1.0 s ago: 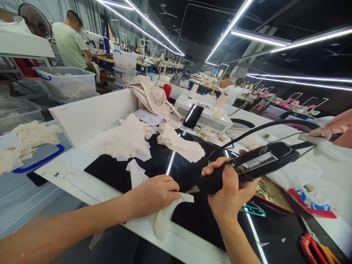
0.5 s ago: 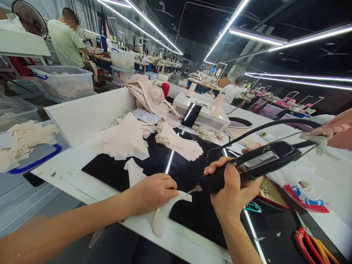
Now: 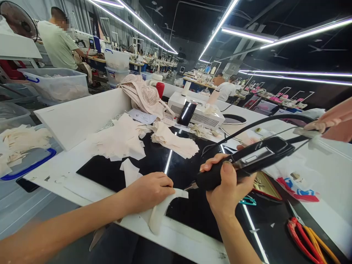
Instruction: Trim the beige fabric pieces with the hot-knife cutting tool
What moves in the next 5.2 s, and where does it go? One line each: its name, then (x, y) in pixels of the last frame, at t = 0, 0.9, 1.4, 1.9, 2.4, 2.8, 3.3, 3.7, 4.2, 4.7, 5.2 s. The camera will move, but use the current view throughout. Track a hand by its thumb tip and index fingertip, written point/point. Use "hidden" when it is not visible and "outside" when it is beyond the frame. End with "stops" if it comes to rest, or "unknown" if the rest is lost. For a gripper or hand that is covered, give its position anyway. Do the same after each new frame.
black hot-knife cutting tool: (245, 163) (240, 166) (248, 169) (253, 175) (259, 183) (261, 188) (259, 189) (245, 169) (239, 166) (232, 165) (229, 159)
beige fabric piece: (151, 191) (151, 191) (151, 192) (151, 189) (154, 184) stops
left hand: (168, 190)/(174, 193) (169, 190)/(175, 194) (167, 188)/(174, 194) (154, 196)/(168, 195) (156, 192)/(169, 195) (156, 192)/(168, 194) (173, 229)/(178, 200) (174, 233)/(178, 200) (173, 233)/(178, 201) (167, 228)/(175, 201) (165, 228)/(173, 202)
right hand: (222, 159)/(237, 151) (216, 163)/(232, 153) (222, 165)/(238, 155) (224, 170)/(245, 159) (225, 176)/(247, 167) (223, 182)/(246, 172) (222, 182)/(244, 172) (218, 165)/(236, 155) (212, 162)/(227, 155) (205, 162)/(224, 158) (204, 157)/(221, 149)

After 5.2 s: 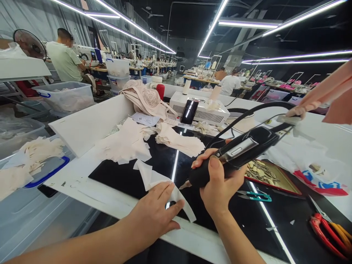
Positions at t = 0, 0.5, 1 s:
black hot-knife cutting tool: (234, 154) (226, 150) (232, 150)
left hand: (177, 228)/(182, 201) (177, 230)/(183, 202) (166, 199)/(175, 194)
right hand: (208, 154)/(226, 145) (203, 150)/(219, 143) (207, 150)/(221, 145)

